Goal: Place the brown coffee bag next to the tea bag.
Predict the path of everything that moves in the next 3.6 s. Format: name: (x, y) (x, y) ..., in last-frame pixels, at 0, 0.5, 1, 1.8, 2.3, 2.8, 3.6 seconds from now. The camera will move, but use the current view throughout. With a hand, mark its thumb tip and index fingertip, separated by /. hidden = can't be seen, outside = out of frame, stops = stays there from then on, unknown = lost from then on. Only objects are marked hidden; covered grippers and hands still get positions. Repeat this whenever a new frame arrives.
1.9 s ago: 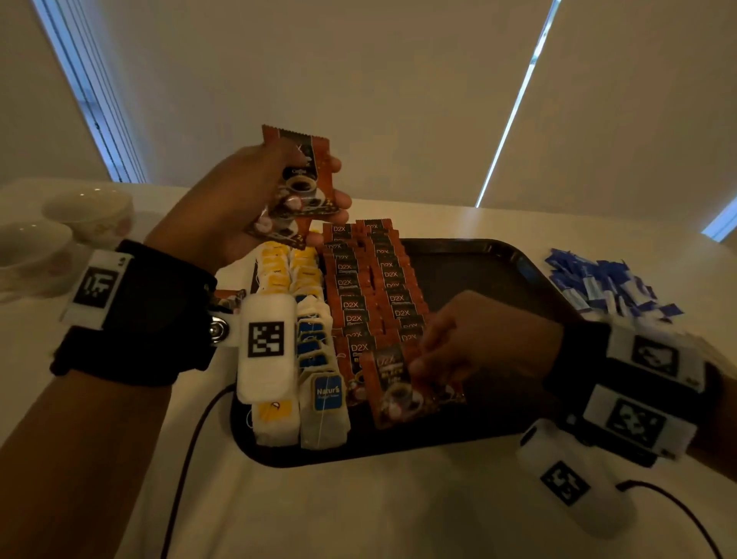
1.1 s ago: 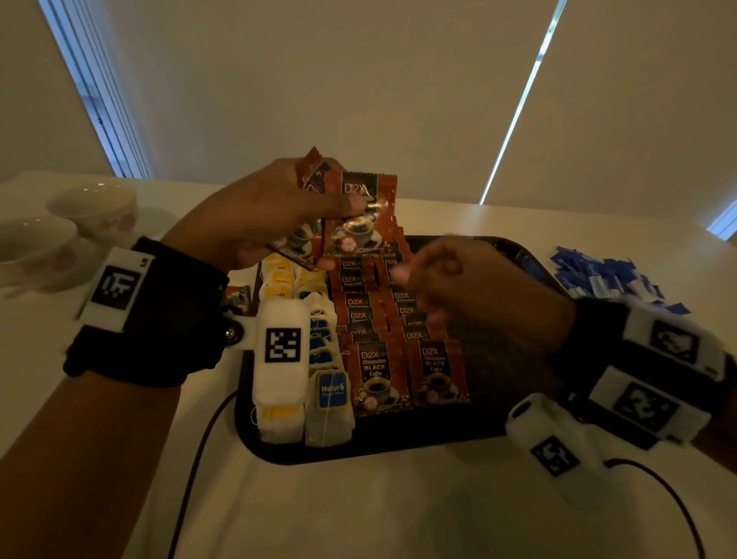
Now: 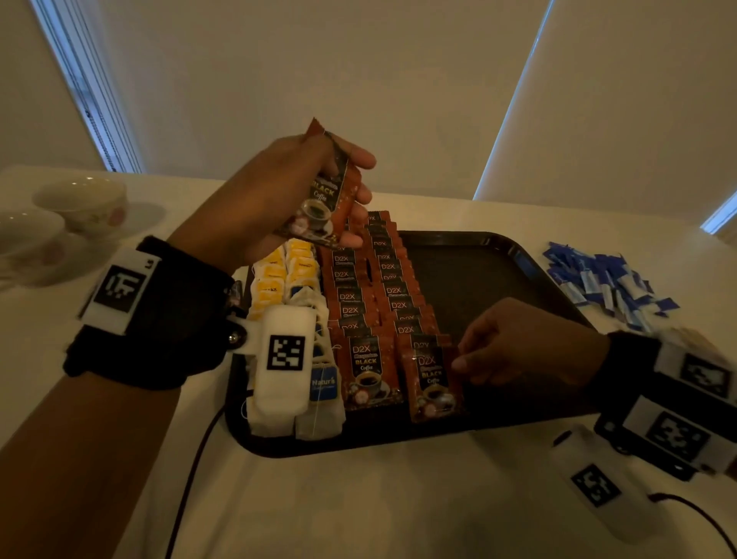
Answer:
brown coffee bag: (432, 383) (432, 398) (432, 398) (432, 398) (432, 398) (420, 374) (424, 370)
brown coffee bag: (322, 202) (379, 237) (376, 385) (362, 377) (359, 361) (365, 373) (365, 373)
brown coffee bag: (317, 173) (352, 179) (293, 154) (287, 151) (286, 153) (287, 154) (314, 174)
left hand: (337, 161)/(378, 165) (400, 214)/(399, 191) (313, 124)/(344, 129) (305, 122)/(339, 126) (305, 122)/(336, 129) (307, 126)/(339, 132) (314, 139)/(360, 149)
right hand: (453, 362)/(452, 362) (400, 244)/(400, 252) (394, 372)/(398, 367) (371, 386)/(349, 344) (362, 370)/(351, 337) (425, 399)/(402, 344) (401, 332)/(403, 311)

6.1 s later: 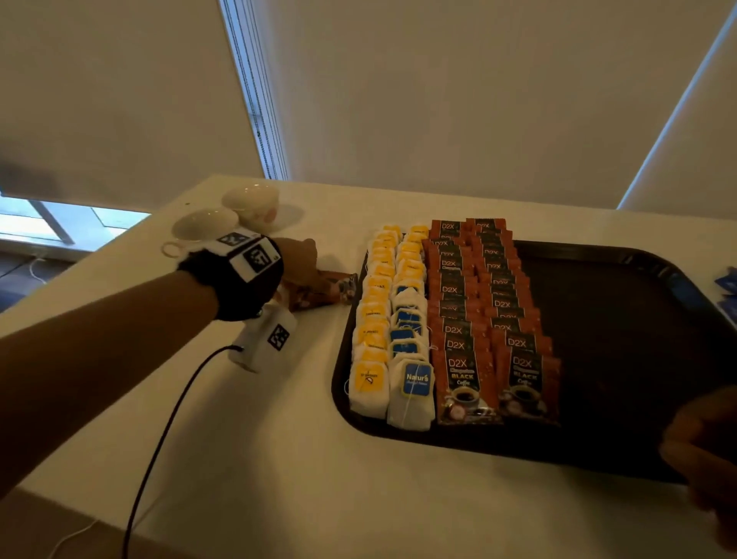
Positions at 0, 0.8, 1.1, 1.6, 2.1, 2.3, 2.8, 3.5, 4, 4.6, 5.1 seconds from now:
brown coffee bag: hidden (496, 337) (472, 322) (456, 332) (482, 398) (471, 398) stops
brown coffee bag: hidden (558, 322) (585, 361) (534, 404) (535, 401) (530, 400) (530, 405) stops

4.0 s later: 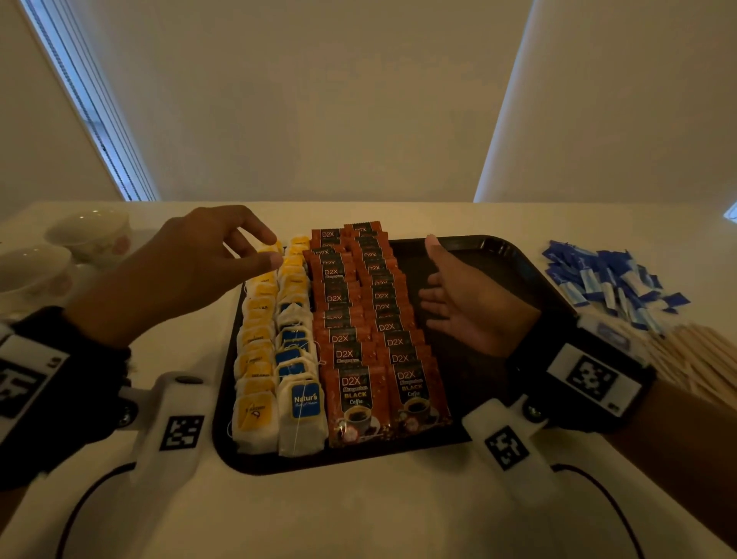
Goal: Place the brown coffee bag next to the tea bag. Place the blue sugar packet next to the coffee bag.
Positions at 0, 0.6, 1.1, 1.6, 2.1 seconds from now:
left hand: (283, 251)/(273, 238) (269, 240)/(260, 228) (263, 239)/(255, 227) (261, 244)/(251, 232) (262, 250)/(257, 239)
right hand: (421, 234)/(427, 264) (414, 205)/(415, 244) (406, 212)/(395, 246) (396, 189)/(387, 226) (407, 201)/(414, 228)

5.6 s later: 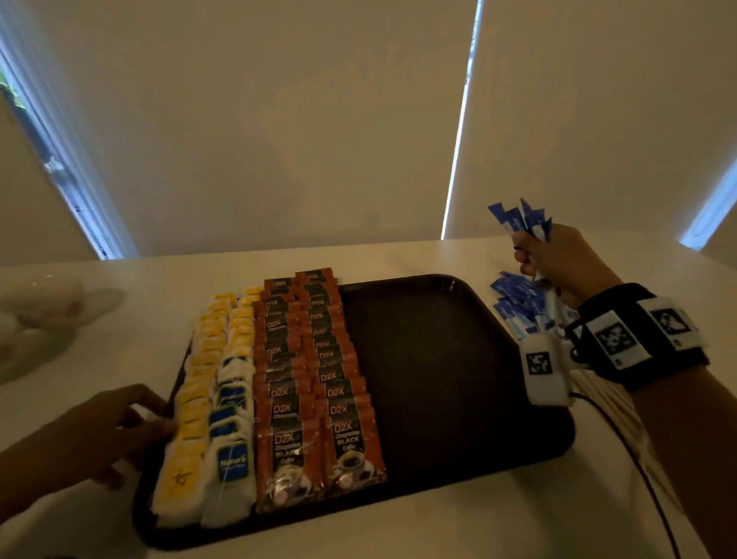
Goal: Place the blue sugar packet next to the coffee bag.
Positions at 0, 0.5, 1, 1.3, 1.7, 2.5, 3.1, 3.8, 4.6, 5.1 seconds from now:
bunch of blue sugar packets: (530, 231) (467, 225) (415, 247) (421, 233) (429, 214) (423, 231) (458, 217) (433, 233) (441, 231) (457, 225)
blue sugar packet: hidden hidden (357, 240) (364, 227) (383, 218) (380, 249) (355, 299) (378, 297) stops
blue sugar packet: hidden hidden hidden hidden hidden hidden (438, 213) (415, 234) (404, 237) (374, 306)
right hand: (517, 231)/(514, 241) (453, 229)/(453, 241) (389, 256)/(398, 270) (400, 237)/(386, 249) (402, 208)/(393, 231) (397, 227)/(398, 245) (435, 214)/(428, 232) (408, 238)/(404, 252) (411, 240)/(412, 248) (431, 234)/(429, 247)

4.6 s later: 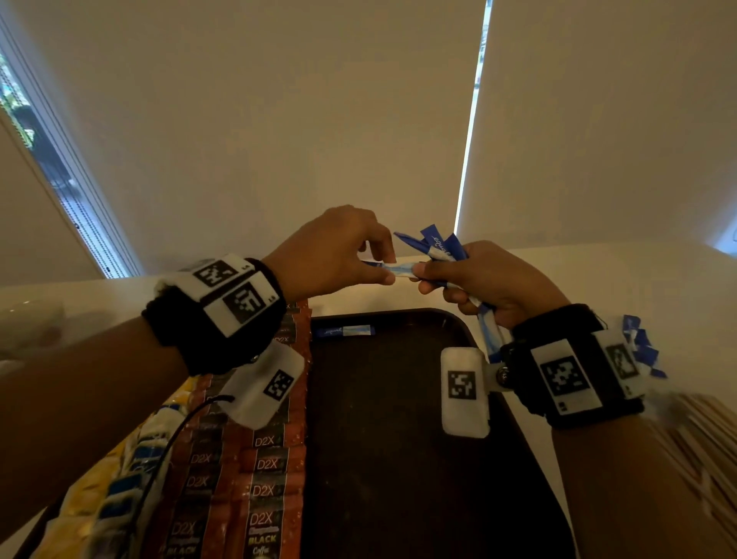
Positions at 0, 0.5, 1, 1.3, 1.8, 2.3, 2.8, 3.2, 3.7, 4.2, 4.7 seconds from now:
bunch of blue sugar packets: (447, 251) (466, 244) (459, 246) (445, 255) (431, 274) (442, 264) (437, 269) (442, 263) (438, 261) (429, 271) (433, 270)
blue sugar packet: (395, 269) (370, 339) (367, 345) (365, 340) (355, 357) stops
blue sugar packet: hidden hidden hidden hidden (431, 344) (415, 347) (429, 351) (389, 348) (359, 377) stops
left hand: (397, 275)/(392, 259) (360, 337)/(356, 325) (358, 343)/(355, 325) (356, 342)/(353, 319) (417, 283)/(414, 282) (381, 296)/(374, 286) (393, 302)/(395, 290) (370, 318)/(363, 304) (360, 354)/(355, 334) (367, 326)/(358, 315) (387, 286)/(392, 283)
right hand: (412, 263)/(413, 270) (435, 255)/(434, 270) (432, 256)/(430, 273) (420, 264)/(420, 282) (412, 229)/(402, 289) (411, 281)/(417, 290) (409, 292)/(422, 293) (416, 271)/(417, 291) (412, 271)/(412, 293) (404, 285)/(407, 305) (410, 286)/(410, 298)

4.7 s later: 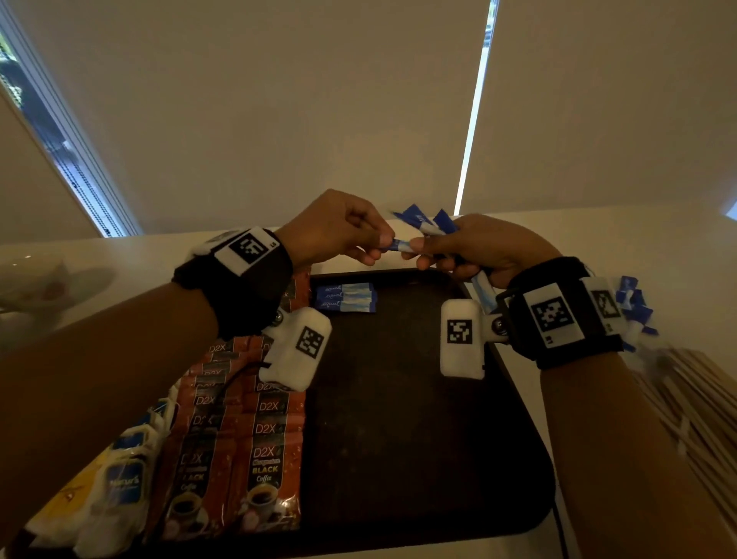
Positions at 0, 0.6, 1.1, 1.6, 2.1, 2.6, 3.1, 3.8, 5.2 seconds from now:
bunch of blue sugar packets: (432, 225) (434, 222) (433, 220) (429, 223) (414, 235) (424, 232) (430, 224) (416, 231) (435, 222)
blue sugar packet: (401, 246) (386, 253) (345, 319) stops
blue sugar packet: hidden hidden hidden hidden (388, 258) (395, 261) (344, 318) (342, 329) (363, 321)
blue sugar packet: hidden hidden hidden hidden (395, 230) (401, 227) (418, 214) (402, 224) (343, 329)
left hand: (386, 241)/(390, 238) (379, 260)/(374, 246) (352, 318)/(351, 297) (363, 306)/(363, 290) (390, 239)/(393, 240) (396, 267)/(390, 250) (359, 312)/(354, 299) (361, 313)/(355, 304) (357, 327)/(351, 311)
right hand: (409, 241)/(408, 253) (411, 233)/(412, 249) (413, 229)/(410, 250) (410, 234)/(407, 253) (392, 247)/(386, 267) (395, 245)/(404, 255) (406, 232)/(400, 257) (391, 243)/(389, 268) (396, 220)/(407, 252)

